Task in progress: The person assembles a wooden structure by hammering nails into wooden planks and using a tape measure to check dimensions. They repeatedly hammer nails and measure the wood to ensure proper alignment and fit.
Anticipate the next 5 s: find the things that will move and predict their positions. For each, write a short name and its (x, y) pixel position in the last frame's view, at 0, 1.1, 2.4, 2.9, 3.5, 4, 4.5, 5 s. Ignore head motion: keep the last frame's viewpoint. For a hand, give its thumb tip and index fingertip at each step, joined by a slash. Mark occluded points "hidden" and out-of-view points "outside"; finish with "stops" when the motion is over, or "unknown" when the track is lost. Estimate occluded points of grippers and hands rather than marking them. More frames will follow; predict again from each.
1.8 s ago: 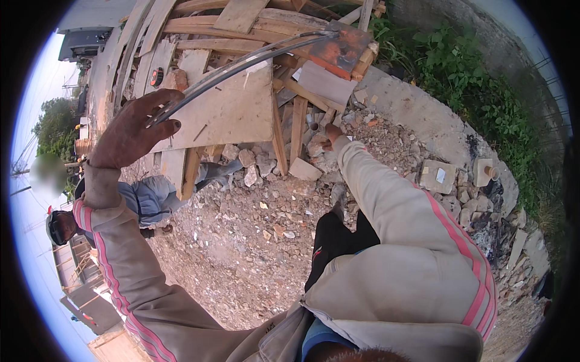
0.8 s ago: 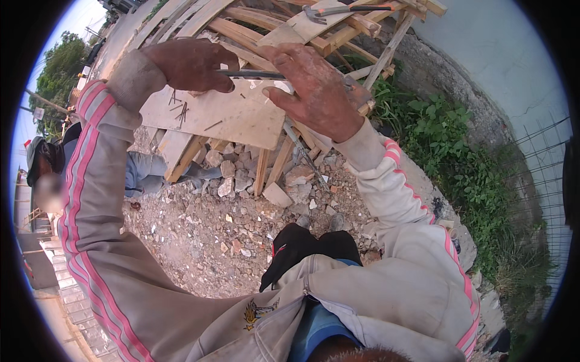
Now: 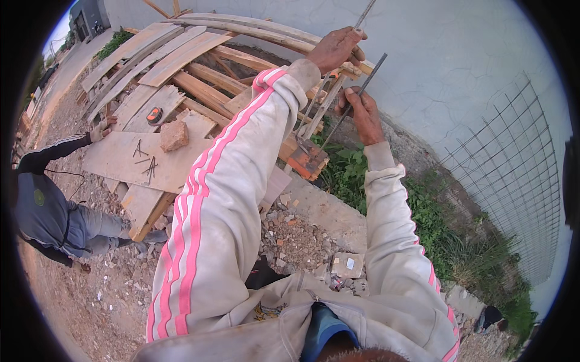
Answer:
U-shaped bent steel rebar: (319, 95) (354, 131) (242, 186) (246, 191) (346, 103) (345, 137) (305, 131) (286, 130)
left hand: (360, 31)/(361, 46) (372, 37)/(369, 57) (230, 201)/(245, 199) (230, 221)/(240, 210) (313, 141)/(313, 131) (315, 130)/(315, 117) (282, 119)/(283, 110) (243, 109)/(237, 103)
right hand: (354, 86)/(345, 92) (400, 60)/(389, 75) (247, 257)/(246, 247) (261, 254)/(258, 248) (398, 143)/(389, 140) (371, 205)/(362, 196) (318, 175)/(308, 175) (304, 174)/(294, 177)

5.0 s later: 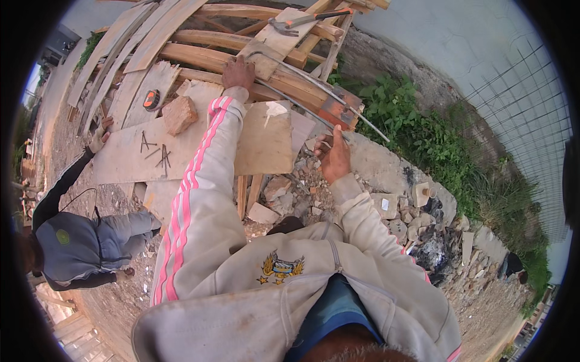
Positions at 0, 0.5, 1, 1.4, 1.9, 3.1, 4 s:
U-shaped bent steel rebar: (304, 77) (308, 81) (306, 77) (311, 74) (309, 77) (309, 77) (284, 97)
orange and black tape measure: (151, 100) (151, 100) (151, 100) (151, 100) hidden (333, 143) (388, 140)
left hand: (252, 64)/(243, 59) (244, 57)/(243, 55) (248, 55)/(246, 54) (235, 56)/(228, 49) (161, 92)/(150, 88) (328, 133)/(329, 138) (257, 49)/(253, 50)
right hand: (339, 127)/(327, 131) (339, 145)/(331, 147) (363, 124)/(368, 117) (368, 125)/(370, 117) (374, 119)/(377, 109) (322, 151)/(328, 123) (385, 139)/(384, 146)

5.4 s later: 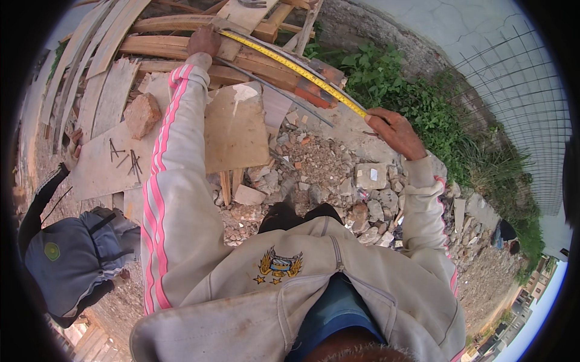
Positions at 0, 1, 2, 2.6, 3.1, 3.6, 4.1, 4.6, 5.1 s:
U-shaped bent steel rebar: (285, 52) (290, 54) (295, 55) (295, 54) (297, 57) (303, 61) (294, 52) hidden hidden
orange and black tape measure: (374, 121) (376, 123) (376, 123) (376, 123) (379, 124) (396, 161) (354, 108) (122, 129) (120, 145)
left hand: (217, 33)/(213, 29) (217, 35)/(218, 29) (218, 35)/(220, 30) (217, 34)/(217, 30) (221, 35)/(215, 30) (221, 36)/(220, 30) (225, 36)/(225, 34) (238, 33)/(234, 33) (246, 35)/(240, 33)
right hand: (370, 120)/(369, 117) (368, 123)/(372, 113) (370, 124)/(374, 115) (369, 123)/(372, 113) (372, 123)/(375, 115) (397, 146)/(388, 133) (362, 84)/(343, 86) (124, 138)/(122, 125) (123, 125)/(121, 113)

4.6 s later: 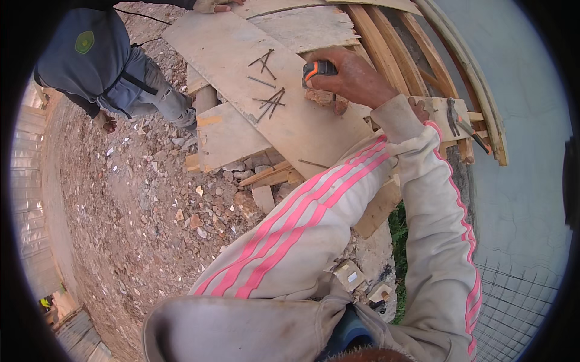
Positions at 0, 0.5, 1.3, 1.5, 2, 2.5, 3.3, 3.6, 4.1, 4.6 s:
U-shaped bent steel rebar: hidden hidden (411, 177) (421, 186) (421, 181) (418, 182) stops
orange and black tape measure: (317, 72) (291, 75) (291, 75) (291, 75) (291, 75) (291, 75) (291, 75) (291, 75) (291, 75) hidden
white pipe rebar bender with blue head: hidden hidden (332, 183) (328, 165) (319, 175) (323, 254) (410, 286) (431, 291) (443, 262) (441, 245)
left hand: (430, 127)/(425, 121) (433, 137)/(428, 127) (418, 103)/(411, 88) (438, 126)/(432, 106) (427, 119)/(426, 108) (423, 121)/(418, 109) (423, 126)/(414, 95) (423, 130)/(415, 98) (425, 133)/(416, 106) (420, 132)/(415, 107)
right hand: (310, 81)/(315, 65) (309, 64)/(315, 52) (337, 208)/(330, 202) (338, 176)/(329, 172) (325, 177)/(317, 176) (309, 271)/(309, 274) (368, 322)/(367, 324) (383, 325)/(386, 325) (437, 301)/(441, 300) (459, 274)/(461, 271)

